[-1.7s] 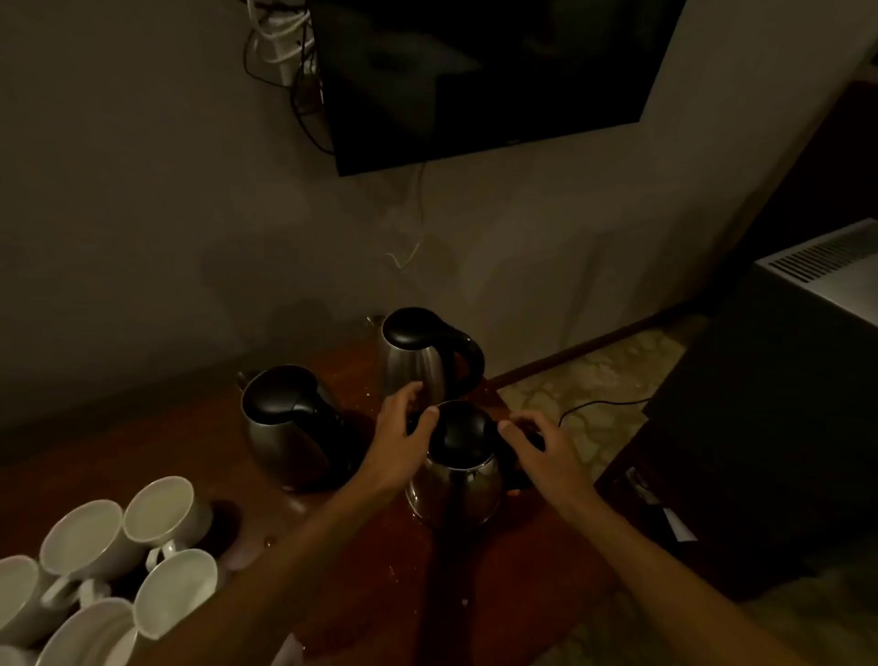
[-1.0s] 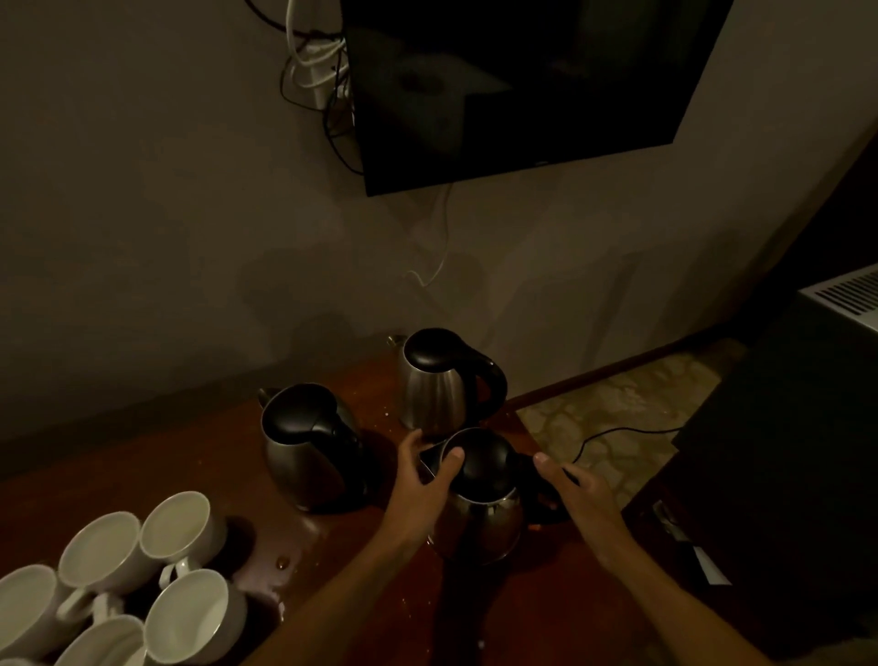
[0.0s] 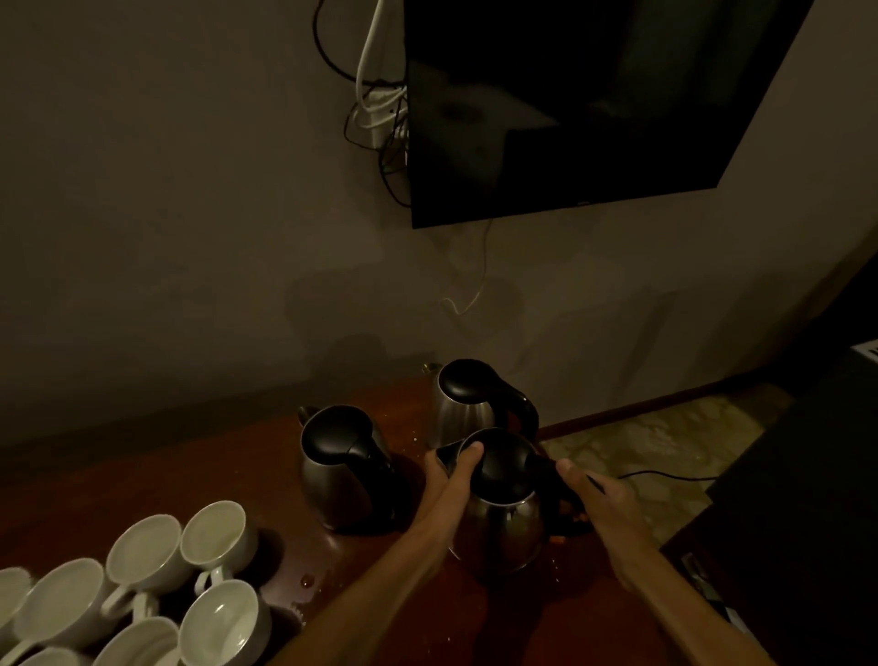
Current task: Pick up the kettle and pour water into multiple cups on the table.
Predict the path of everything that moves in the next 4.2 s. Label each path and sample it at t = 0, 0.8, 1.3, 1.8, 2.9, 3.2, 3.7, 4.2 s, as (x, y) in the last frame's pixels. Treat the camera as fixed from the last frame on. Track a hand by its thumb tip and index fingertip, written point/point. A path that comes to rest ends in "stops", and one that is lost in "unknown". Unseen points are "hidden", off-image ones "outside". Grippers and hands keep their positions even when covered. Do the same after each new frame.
stainless steel kettle with black lid and handle: (502, 501) (450, 465) (394, 513) (263, 606) outside outside outside outside
left hand: (475, 441)/(452, 438) (427, 378)/(397, 388) (359, 421)/(342, 424) (204, 546)/(213, 522) (60, 622)/(143, 592) outside/(106, 620) outside/(98, 629) outside
right hand: (559, 460)/(546, 482) (516, 401)/(517, 438) (463, 417)/(480, 475) (332, 512)/(353, 564) (180, 584)/(219, 658) (108, 633)/outside (123, 636)/outside outside

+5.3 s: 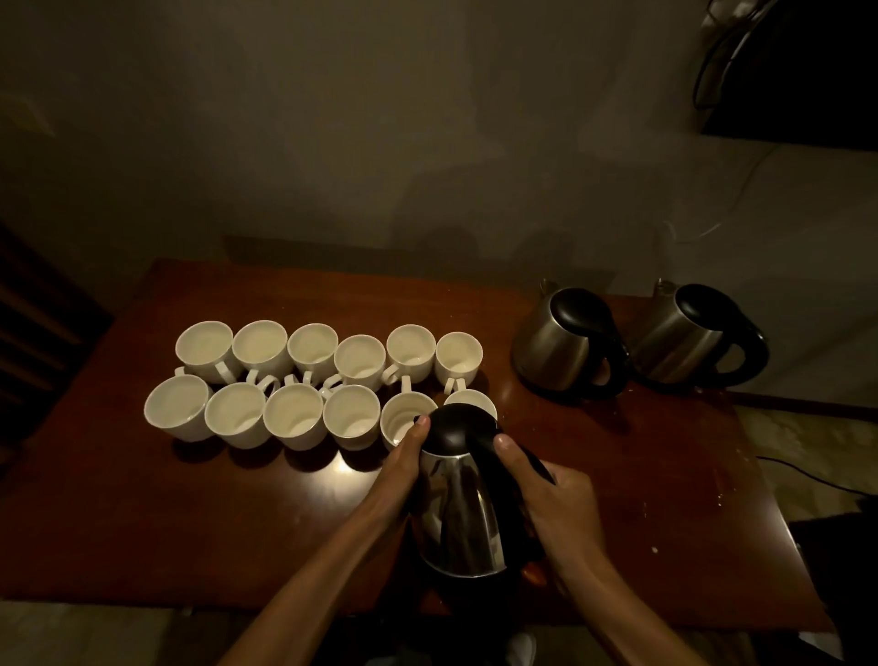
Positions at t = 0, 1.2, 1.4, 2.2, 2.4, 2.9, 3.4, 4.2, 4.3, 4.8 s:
stainless steel kettle with black lid and handle: (468, 493) (456, 487) (456, 486) (456, 488) (455, 488) (452, 491) (451, 493) (453, 501) (452, 503) (443, 480)
left hand: (430, 420)/(452, 426) (418, 407)/(441, 415) (420, 417)/(447, 431) (416, 416)/(443, 429) (417, 416)/(445, 432) (417, 417)/(441, 430) (420, 419)/(441, 441) (428, 426)/(433, 445) (422, 423)/(429, 443) (418, 404)/(429, 415)
right hand: (501, 441)/(517, 496) (480, 430)/(495, 478) (481, 430)/(495, 478) (476, 430)/(492, 479) (475, 430)/(494, 479) (473, 432)/(490, 480) (468, 432)/(492, 485) (471, 438)/(496, 493) (476, 438)/(499, 496) (481, 437)/(495, 493)

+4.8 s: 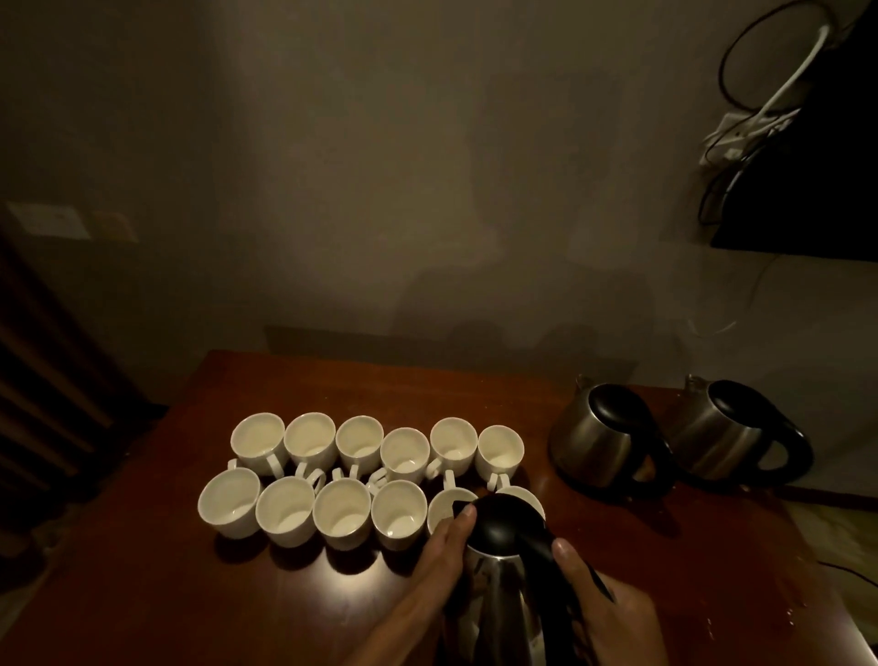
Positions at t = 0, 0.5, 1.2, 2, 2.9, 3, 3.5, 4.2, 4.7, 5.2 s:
stainless steel kettle with black lid and handle: (508, 590) (520, 581) (536, 557) (462, 513) (357, 571) (359, 578) (368, 601) (375, 607) (377, 610) (378, 599)
left hand: (478, 506)/(479, 514) (491, 487)/(493, 496) (495, 449)/(500, 459) (425, 412)/(438, 430) (399, 468)/(416, 487) (401, 479)/(421, 496) (397, 500)/(411, 519) (399, 508)/(414, 529) (402, 513)/(415, 535) (400, 502)/(413, 523)
right hand: (547, 544)/(571, 609) (560, 536)/(576, 601) (593, 500)/(605, 564) (516, 457)/(525, 524) (394, 572)/(380, 629) (393, 578)/(385, 638) (402, 596)/(391, 651) (416, 592)/(394, 651) (420, 585)/(396, 650) (417, 562)/(396, 626)

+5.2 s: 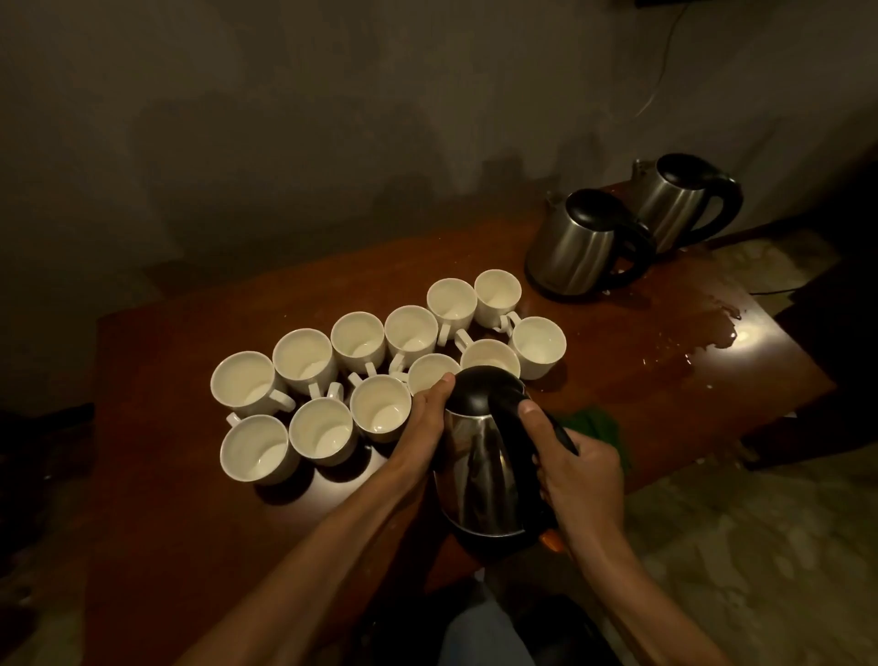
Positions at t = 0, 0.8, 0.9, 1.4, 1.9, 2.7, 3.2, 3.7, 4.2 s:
left hand: (457, 369)/(465, 385) (453, 403)/(451, 398) (452, 402)/(453, 398) (453, 400)/(452, 399) (450, 400)/(453, 403) (445, 395)/(453, 399) (440, 393)/(451, 399) (440, 396)/(452, 401) (443, 391)/(444, 394)
right hand: (528, 404)/(536, 461) (520, 393)/(533, 443) (520, 392)/(533, 442) (514, 388)/(527, 438) (512, 386)/(528, 440) (502, 381)/(521, 434) (499, 380)/(515, 433) (499, 379)/(518, 432) (507, 384)/(521, 438)

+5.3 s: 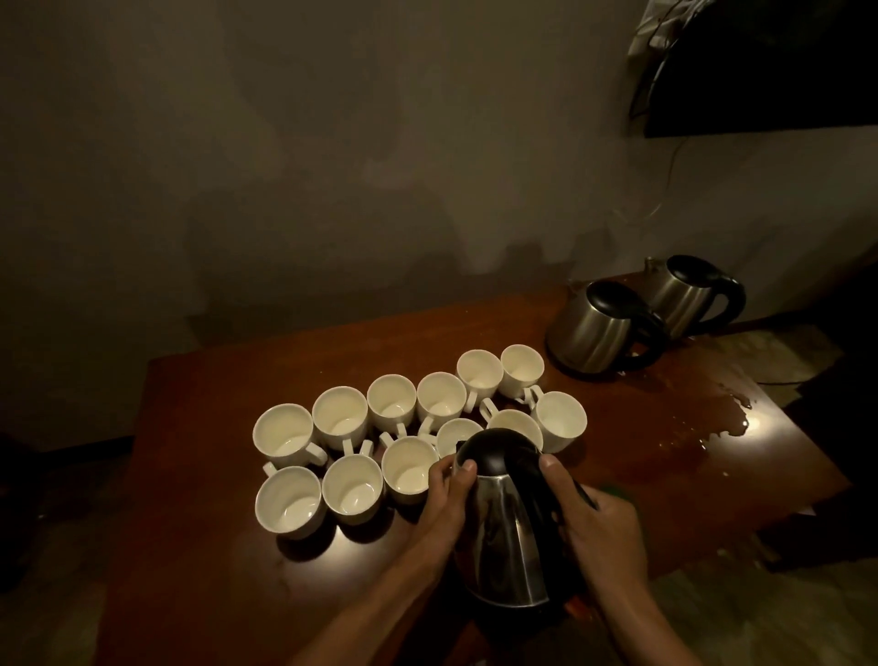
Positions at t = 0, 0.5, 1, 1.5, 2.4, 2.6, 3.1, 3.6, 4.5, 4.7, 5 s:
stainless steel kettle with black lid and handle: (505, 518) (492, 533) (470, 537) (458, 531) (461, 527) (464, 527) (463, 525) (462, 525) (437, 540) (427, 539) (411, 548)
left hand: (477, 456)/(463, 451) (460, 468)/(452, 463) (428, 480)/(426, 468) (414, 476)/(418, 474) (413, 476)/(420, 473) (415, 475)/(422, 477) (412, 475)/(421, 476) (410, 475)/(423, 477) (390, 492)/(397, 484) (379, 490)/(386, 486) (361, 497)/(365, 486)
right hand: (548, 461)/(546, 512) (528, 469)/(539, 529) (489, 468)/(501, 518) (463, 453)/(490, 508) (453, 444)/(475, 483) (454, 442)/(476, 483) (450, 439)/(486, 493) (445, 438)/(484, 493) (455, 465)/(481, 523) (438, 463)/(464, 523) (406, 467)/(442, 526)

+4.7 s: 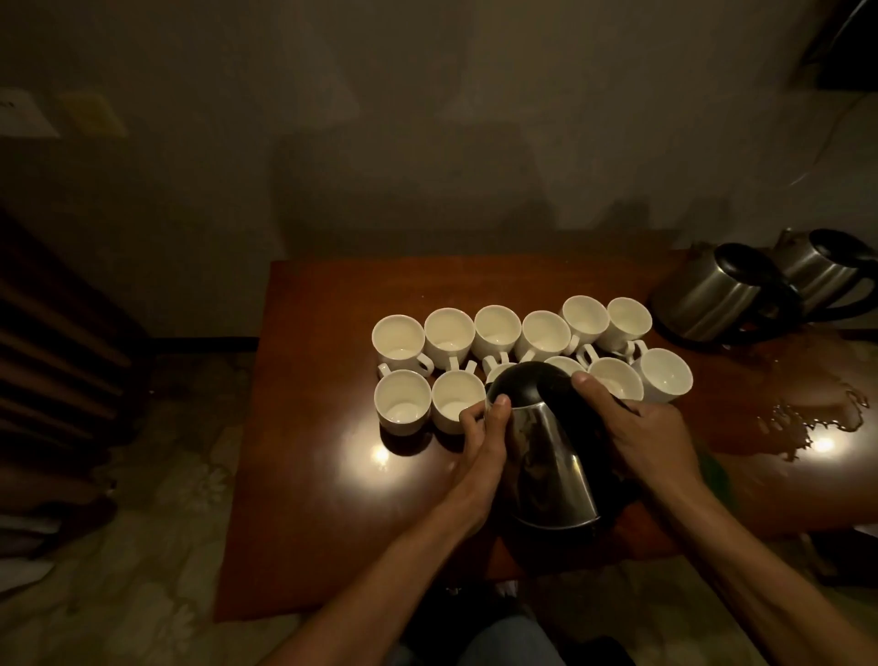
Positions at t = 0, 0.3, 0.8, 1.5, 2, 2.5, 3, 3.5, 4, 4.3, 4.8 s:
stainless steel kettle with black lid and handle: (551, 445) (539, 447) (528, 446) (525, 446) (524, 445) (522, 443) (522, 443) (519, 447) (528, 452) (515, 452) (471, 457)
left hand: (507, 395)/(497, 400) (492, 397)/(483, 395) (477, 401)/(474, 402) (469, 403)/(468, 403) (469, 405)/(475, 409) (466, 402)/(475, 408) (468, 402)/(473, 405) (467, 406)/(471, 409) (482, 405)/(461, 401) (472, 405)/(464, 406) (418, 411)/(415, 408)
right hand: (583, 373)/(605, 430) (558, 369)/(582, 429) (530, 365)/(553, 415) (514, 361)/(553, 415) (508, 359)/(550, 415) (503, 354)/(543, 411) (502, 353)/(542, 406) (521, 363)/(550, 422) (551, 375)/(573, 437) (538, 371)/(545, 421) (480, 376)/(501, 430)

